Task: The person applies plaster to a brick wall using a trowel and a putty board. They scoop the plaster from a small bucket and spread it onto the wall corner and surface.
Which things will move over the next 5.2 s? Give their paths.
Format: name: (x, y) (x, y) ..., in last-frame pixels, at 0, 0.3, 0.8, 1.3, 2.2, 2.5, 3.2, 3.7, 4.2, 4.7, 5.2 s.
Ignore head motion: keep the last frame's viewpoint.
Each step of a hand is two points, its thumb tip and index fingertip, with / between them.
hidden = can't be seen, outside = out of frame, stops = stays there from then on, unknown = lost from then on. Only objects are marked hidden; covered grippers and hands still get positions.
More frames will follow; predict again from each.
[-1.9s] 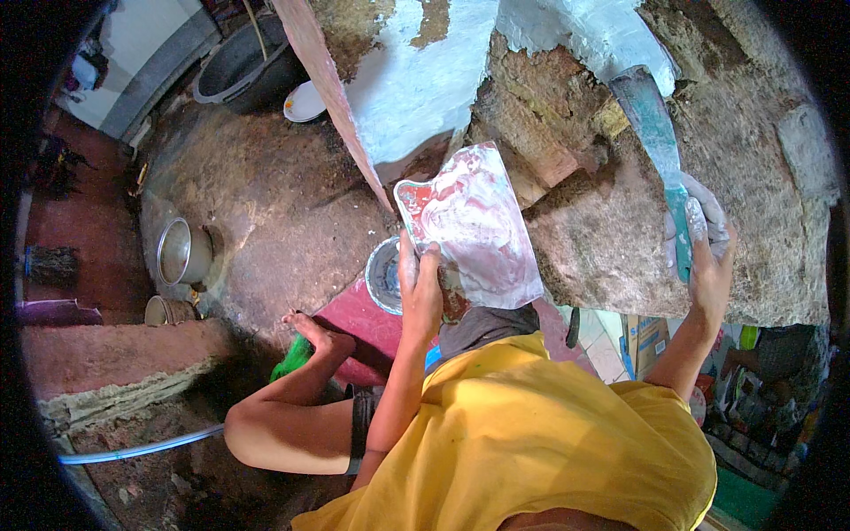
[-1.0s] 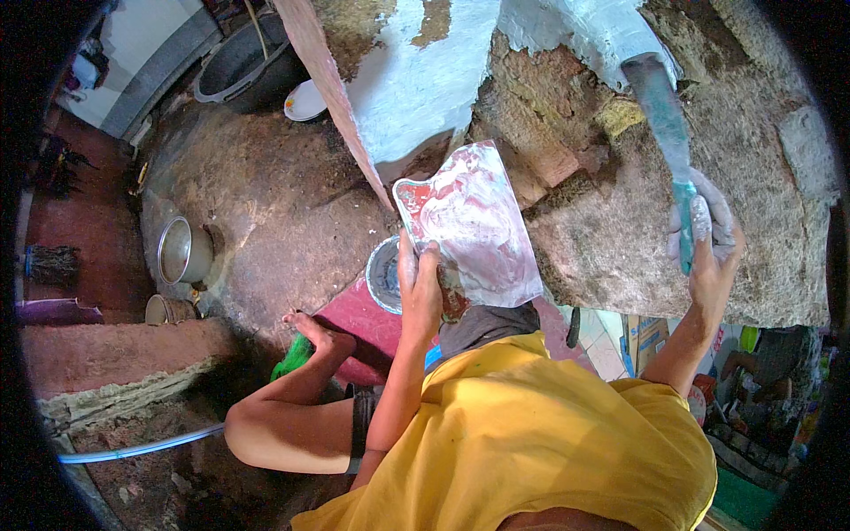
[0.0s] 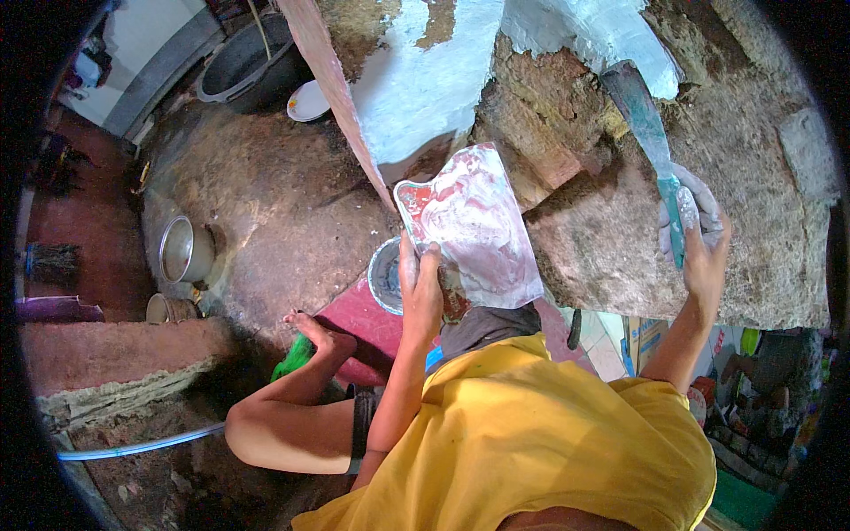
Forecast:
putty knife with teal handle: (659, 155) (665, 152) (666, 143) (662, 140) (664, 132) (657, 129) (654, 122) (647, 126) (652, 116) (649, 113) (553, 172)
plaster-smeared red putty board: (473, 228) (472, 229) (473, 229) (473, 229) (472, 229) (473, 230) (473, 230) (472, 230) (471, 230) (472, 231) (430, 253)
left hand: (434, 247)/(412, 225) (432, 247)/(405, 230) (432, 248)/(407, 228) (432, 248)/(405, 228) (431, 247)/(409, 227) (431, 248)/(406, 228) (432, 248)/(406, 228) (431, 249)/(411, 226) (431, 249)/(415, 222) (430, 249)/(417, 225) (385, 280)/(365, 259)
right hand: (685, 199)/(674, 171) (691, 197)/(680, 169) (694, 186)/(681, 160) (691, 182)/(678, 155) (685, 176)/(676, 151) (681, 171)/(671, 146) (677, 162)/(665, 138) (675, 165)/(662, 139) (674, 160)/(664, 133) (671, 157)/(659, 129) (588, 204)/(573, 185)

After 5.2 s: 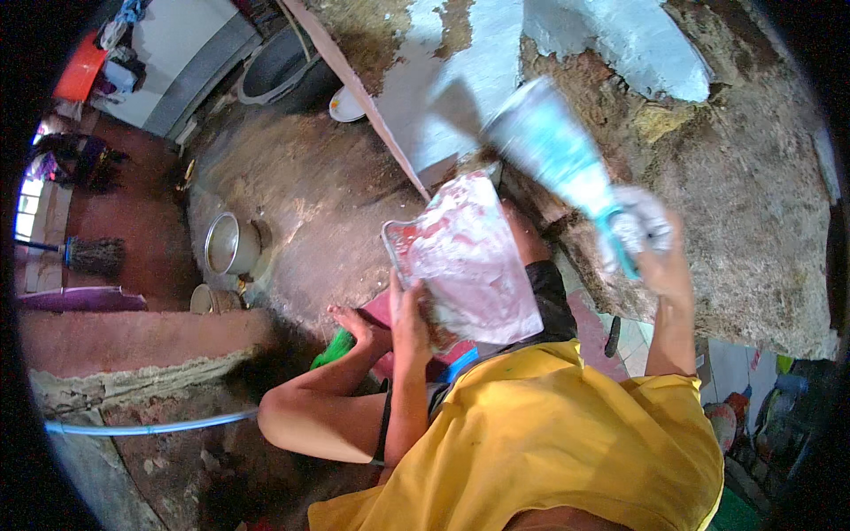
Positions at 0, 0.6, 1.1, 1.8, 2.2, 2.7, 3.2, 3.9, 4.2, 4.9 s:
putty knife with teal handle: (582, 182) (456, 273) (392, 309) (388, 316) (415, 304) (415, 309) (389, 303) (609, 183) (628, 165) (666, 198)
plaster-smeared red putty board: (465, 258) (317, 335) (281, 334) (323, 333) (326, 345) (290, 338) (332, 326) (350, 309) (353, 304) (359, 301)
left hand: (418, 282)/(402, 261) (291, 360)/(288, 331) (279, 373)/(258, 361) (303, 366)/(290, 343) (302, 373)/(293, 346) (284, 375)/(263, 363) (314, 368)/(293, 350) (327, 340)/(314, 321) (329, 337)/(314, 318) unknown
right hand: (617, 217)/(602, 196) (482, 269)/(472, 263) (433, 315)/(406, 295) (421, 312)/(405, 311) (436, 290)/(426, 295) (445, 300)/(421, 288) (428, 323)/(399, 287) (633, 232)/(610, 177) (648, 212)/(632, 170) (691, 236)/(688, 211)

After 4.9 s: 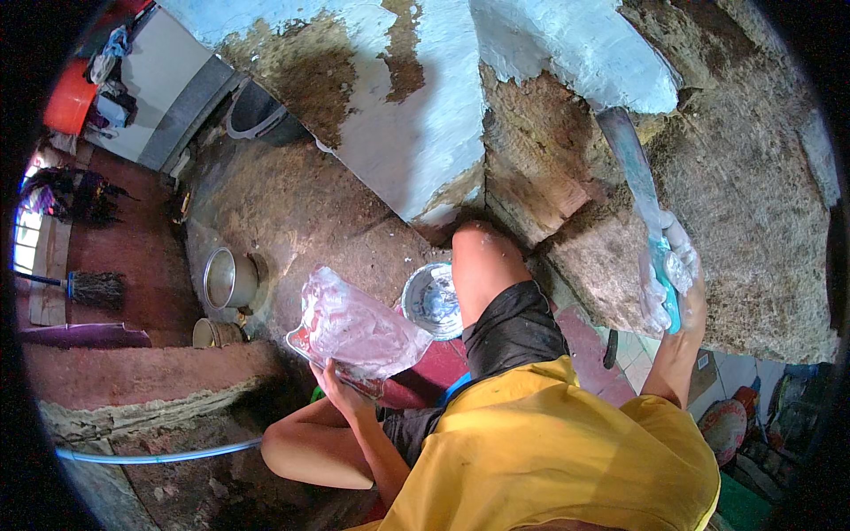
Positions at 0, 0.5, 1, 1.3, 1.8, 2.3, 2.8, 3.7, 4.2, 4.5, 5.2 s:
putty knife with teal handle: (647, 210) (667, 212) (639, 213) (660, 199) (677, 186) (701, 183) (671, 195) (659, 190) (677, 186) (679, 188) (666, 209)
right hand: (673, 247)/(670, 220) (671, 257)/(672, 229) (663, 260)/(669, 232) (690, 248)/(687, 219) (721, 233)/(691, 194) (734, 238)/(700, 202) (730, 233)/(703, 203) (702, 241)/(681, 223) (701, 244)/(679, 229) (698, 242)/(678, 225) (677, 259)/(665, 242)

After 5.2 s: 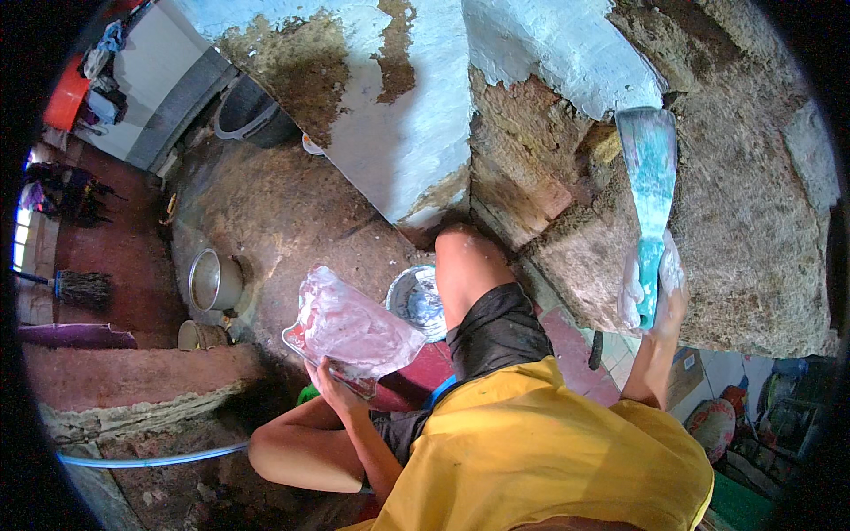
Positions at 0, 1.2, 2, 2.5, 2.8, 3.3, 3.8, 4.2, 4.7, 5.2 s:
putty knife with teal handle: (651, 210) (603, 214) (388, 327) (347, 375) (353, 387) (354, 399) (354, 386) (365, 400) (349, 397) (318, 369)
plaster-smeared red putty board: (348, 329) (348, 330) (326, 347) (361, 347) (350, 355) (358, 352) (366, 364) (342, 356) (330, 360) (306, 338)
small square scraper: hidden hidden (427, 293) (427, 293) (427, 293) (435, 286) (413, 282) (385, 320) (305, 267) (300, 293)
left hand: (323, 359)/(311, 345) (324, 360)/(313, 347) (313, 370)/(291, 361) (342, 386)/(349, 376) (341, 389)/(346, 385) (328, 394)/(341, 382) (363, 382)/(328, 381) (350, 380)/(335, 371) (337, 380)/(319, 378) (327, 371)/(298, 365)
right hand: (662, 256)/(651, 240) (610, 266)/(612, 247) (417, 349)/(414, 328) (380, 391)/(364, 367) (404, 284)/(402, 264) (447, 270)/(445, 261) (429, 276)/(430, 269) (410, 311)/(410, 304) (339, 268)/(339, 258) (332, 292)/(336, 289)

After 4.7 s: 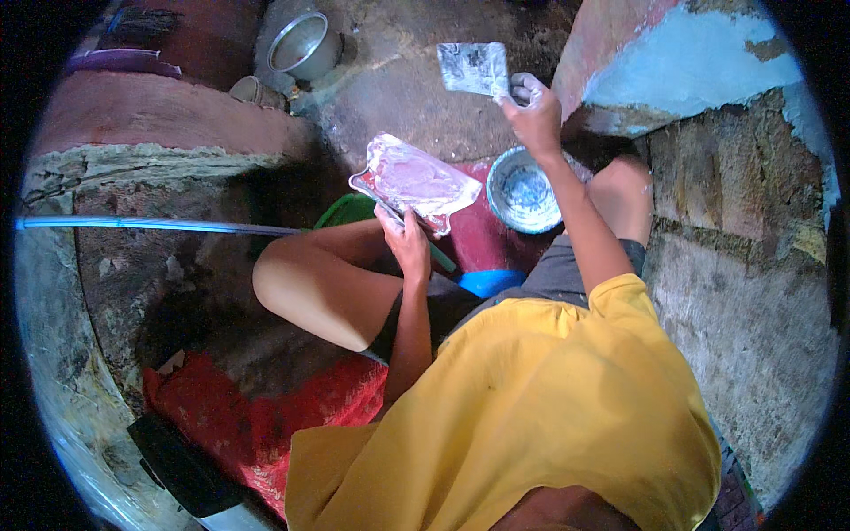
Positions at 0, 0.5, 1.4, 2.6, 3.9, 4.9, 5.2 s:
putty knife with teal handle: (409, 232) (393, 183) (408, 214) (302, 237) (255, 241) (323, 262) (399, 247)
plaster-smeared red putty board: (414, 182) (401, 144) (419, 152) (298, 153) (240, 159) (303, 182) (340, 172)
small square scraper: (473, 69) (438, 91) (440, 167) (307, 178) (241, 183) (317, 234) hidden
small blue plaster bucket: (526, 190) (526, 190) (526, 190) (529, 189) (495, 77) (495, 135) (472, 147)
left hand: (409, 207)/(388, 193) (402, 191)/(373, 167) (404, 187)/(393, 177) (309, 205)/(310, 201) (244, 205)/(238, 200) (312, 231)/(331, 214) (385, 236)/(398, 227)
right hand: (496, 96)/(501, 87) (465, 114)/(470, 114) (482, 193)/(479, 177) (529, 226)/(529, 232) (522, 111)/(530, 100) (558, 189)/(552, 166) (529, 200)/(527, 175)

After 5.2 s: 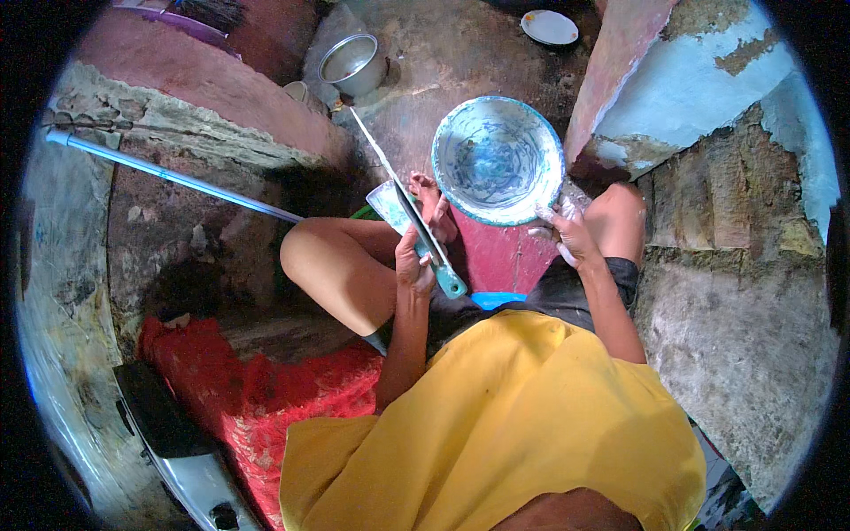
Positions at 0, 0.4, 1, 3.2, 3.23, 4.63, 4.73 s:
putty knife with teal handle: (425, 236) (412, 242) (287, 217) (310, 197) (315, 199) (427, 217) (431, 212)
plaster-smeared red putty board: (385, 163) (387, 178) (241, 161) (312, 128) (334, 132) (445, 165) (455, 169)
small square scraper: hidden hidden hidden (304, 152) (321, 152) (447, 184) (455, 189)
small blue plaster bucket: (497, 161) (503, 196) (507, 204) stops
left hand: (414, 225)/(427, 217) (403, 220)/(415, 197) (272, 205)/(281, 187) (304, 175)/(308, 170) (311, 169)/(317, 170) (419, 203)/(423, 203) (413, 201)/(426, 202)
right hand: (541, 209)/(541, 190) (524, 225)/(527, 218) (504, 214)/(504, 199) (531, 155)/(535, 146) (529, 159)/(532, 150) (458, 243)/(459, 226) (462, 233)/(460, 224)

